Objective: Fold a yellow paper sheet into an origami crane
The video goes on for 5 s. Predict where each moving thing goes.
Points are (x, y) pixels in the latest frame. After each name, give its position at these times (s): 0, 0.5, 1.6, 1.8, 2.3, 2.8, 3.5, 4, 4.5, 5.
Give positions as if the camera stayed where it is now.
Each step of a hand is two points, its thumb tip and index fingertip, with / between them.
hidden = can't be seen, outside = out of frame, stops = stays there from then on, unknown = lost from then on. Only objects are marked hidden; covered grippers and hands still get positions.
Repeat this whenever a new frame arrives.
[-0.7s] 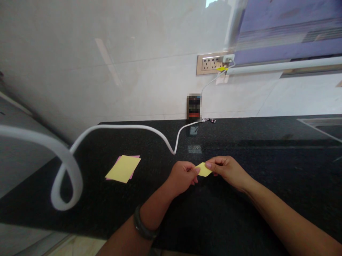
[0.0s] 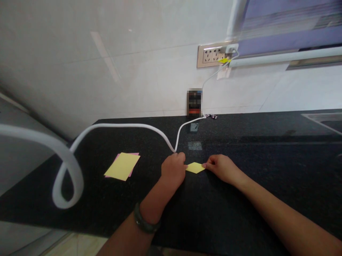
left hand: (187, 165)/(184, 163) (192, 172)/(196, 171) (193, 170)/(196, 172) (194, 170)/(196, 173) (195, 170)/(197, 172) (194, 170)/(196, 173) (194, 170)/(194, 173) (194, 170)/(194, 173) (195, 177)/(199, 179) (193, 181)/(199, 176)
right hand: (205, 165)/(208, 169) (206, 168)/(201, 168) (203, 170)/(200, 173) (202, 173)/(199, 172) (202, 170)/(200, 174) (202, 169)/(200, 173) (201, 168)/(201, 170) (202, 168)/(202, 171) (203, 169)/(204, 171) (207, 171)/(201, 172)

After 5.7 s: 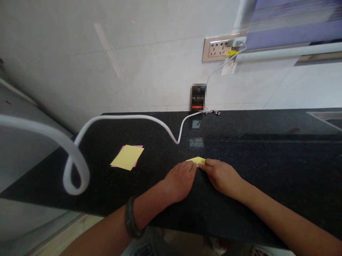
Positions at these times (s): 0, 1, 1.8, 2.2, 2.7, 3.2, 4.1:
right hand: (207, 172)/(200, 169) (209, 162)/(203, 160) (207, 169)/(203, 169) (205, 168)/(202, 169) stops

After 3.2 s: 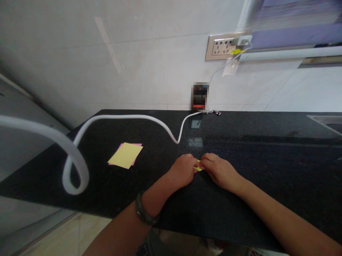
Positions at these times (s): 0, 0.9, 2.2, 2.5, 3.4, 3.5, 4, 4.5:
right hand: (205, 167)/(201, 169) (203, 167)/(200, 170) (204, 166)/(204, 170) (204, 166)/(204, 169) (204, 166)/(204, 170) (204, 166)/(204, 170) (202, 166)/(205, 170) (208, 165)/(210, 168)

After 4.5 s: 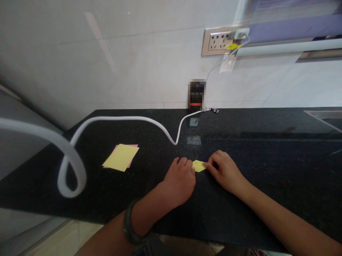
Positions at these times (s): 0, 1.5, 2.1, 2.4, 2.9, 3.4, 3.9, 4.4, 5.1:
left hand: (194, 175)/(194, 173) (197, 166)/(196, 166) (194, 168)/(192, 173) (194, 168)/(195, 169) (195, 167)/(194, 170) (191, 166)/(192, 170) (191, 165)/(192, 169) (192, 166)/(192, 169) (193, 179)/(197, 175)
right hand: (206, 164)/(208, 167) (204, 165)/(198, 165) (204, 172)/(199, 174) (201, 170)/(198, 171) (201, 165)/(198, 168) (200, 165)/(199, 169) stops

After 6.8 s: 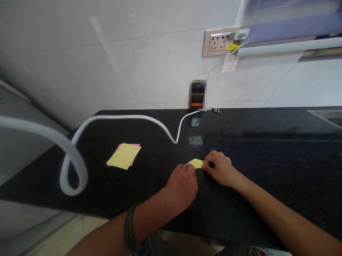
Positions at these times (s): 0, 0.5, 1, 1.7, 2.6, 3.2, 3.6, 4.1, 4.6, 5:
left hand: (195, 179)/(196, 173) (193, 175)/(194, 171) (194, 163)/(195, 164) (195, 165)/(195, 166) (193, 166)/(192, 170) (192, 167)/(191, 169) (193, 165)/(192, 168) (194, 165)/(193, 168) (189, 174)/(193, 169) (189, 177)/(190, 175)
right hand: (204, 165)/(207, 169) (205, 162)/(201, 158) (205, 172)/(201, 175) (200, 169)/(197, 169) (201, 166)/(200, 170) (201, 164)/(202, 167) (200, 164)/(201, 167) (202, 174)/(198, 171) stops

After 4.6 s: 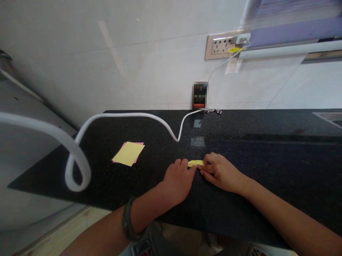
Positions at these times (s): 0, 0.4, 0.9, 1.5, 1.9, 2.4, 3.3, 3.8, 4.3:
folded yellow origami paper: (196, 164) (197, 164) (196, 164) (196, 164) (195, 165) (206, 149) (206, 153) stops
left hand: (190, 173)/(195, 167) (191, 175)/(192, 173) (191, 173)/(195, 168) (192, 174)/(194, 171) (192, 172)/(195, 171) (201, 148)/(197, 143) (207, 155)/(209, 154) stops
right hand: (203, 173)/(200, 172) (203, 173)/(199, 172) (202, 173)/(199, 172) (205, 171)/(198, 161) (200, 168)/(197, 161) (209, 153)/(208, 153) (214, 156)/(211, 153) (212, 155)/(211, 156) (212, 156)/(209, 158)

